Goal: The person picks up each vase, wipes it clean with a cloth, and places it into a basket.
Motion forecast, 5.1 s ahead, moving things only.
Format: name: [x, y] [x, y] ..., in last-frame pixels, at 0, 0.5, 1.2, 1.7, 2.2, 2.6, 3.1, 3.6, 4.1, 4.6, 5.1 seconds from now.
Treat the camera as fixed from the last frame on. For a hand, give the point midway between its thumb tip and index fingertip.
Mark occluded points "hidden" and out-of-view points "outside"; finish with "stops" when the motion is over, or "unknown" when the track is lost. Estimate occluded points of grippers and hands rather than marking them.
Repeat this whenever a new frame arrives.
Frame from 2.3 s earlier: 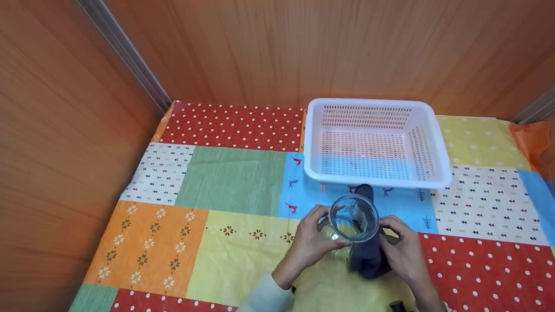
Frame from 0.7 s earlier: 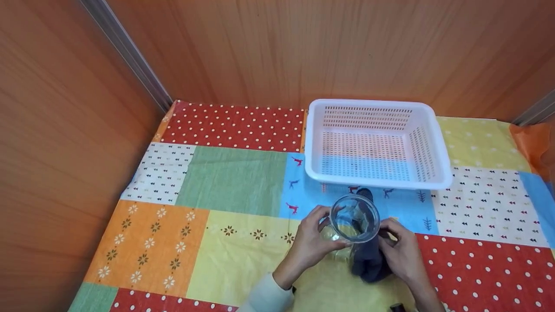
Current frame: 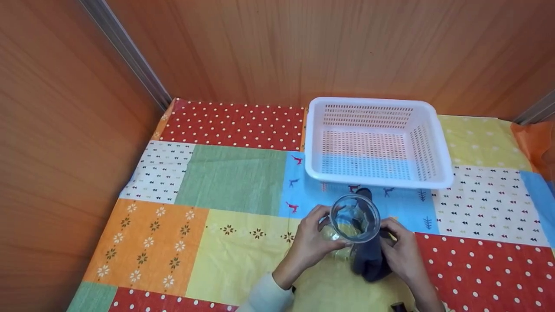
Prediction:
dark gray cloth: [369, 255] [371, 257] [371, 252] [369, 254] [371, 258] [370, 259] [369, 258] [367, 257] [368, 254] [365, 255] [357, 258]

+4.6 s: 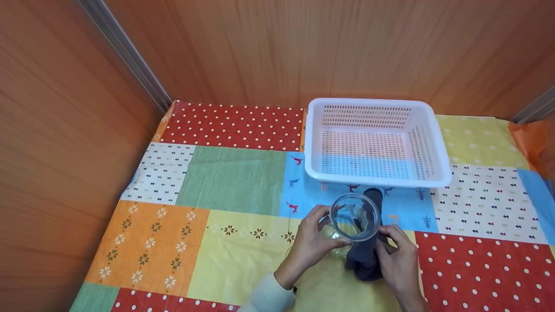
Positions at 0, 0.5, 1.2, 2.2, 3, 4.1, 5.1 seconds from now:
dark gray cloth: [365, 254] [357, 256] [353, 258] [354, 257] [358, 254] stops
left hand: [344, 228] [343, 228] [343, 227] [338, 224] [330, 228] [339, 221] [340, 221]
right hand: [369, 234] [366, 240] [361, 247] [363, 242] [362, 237] stops

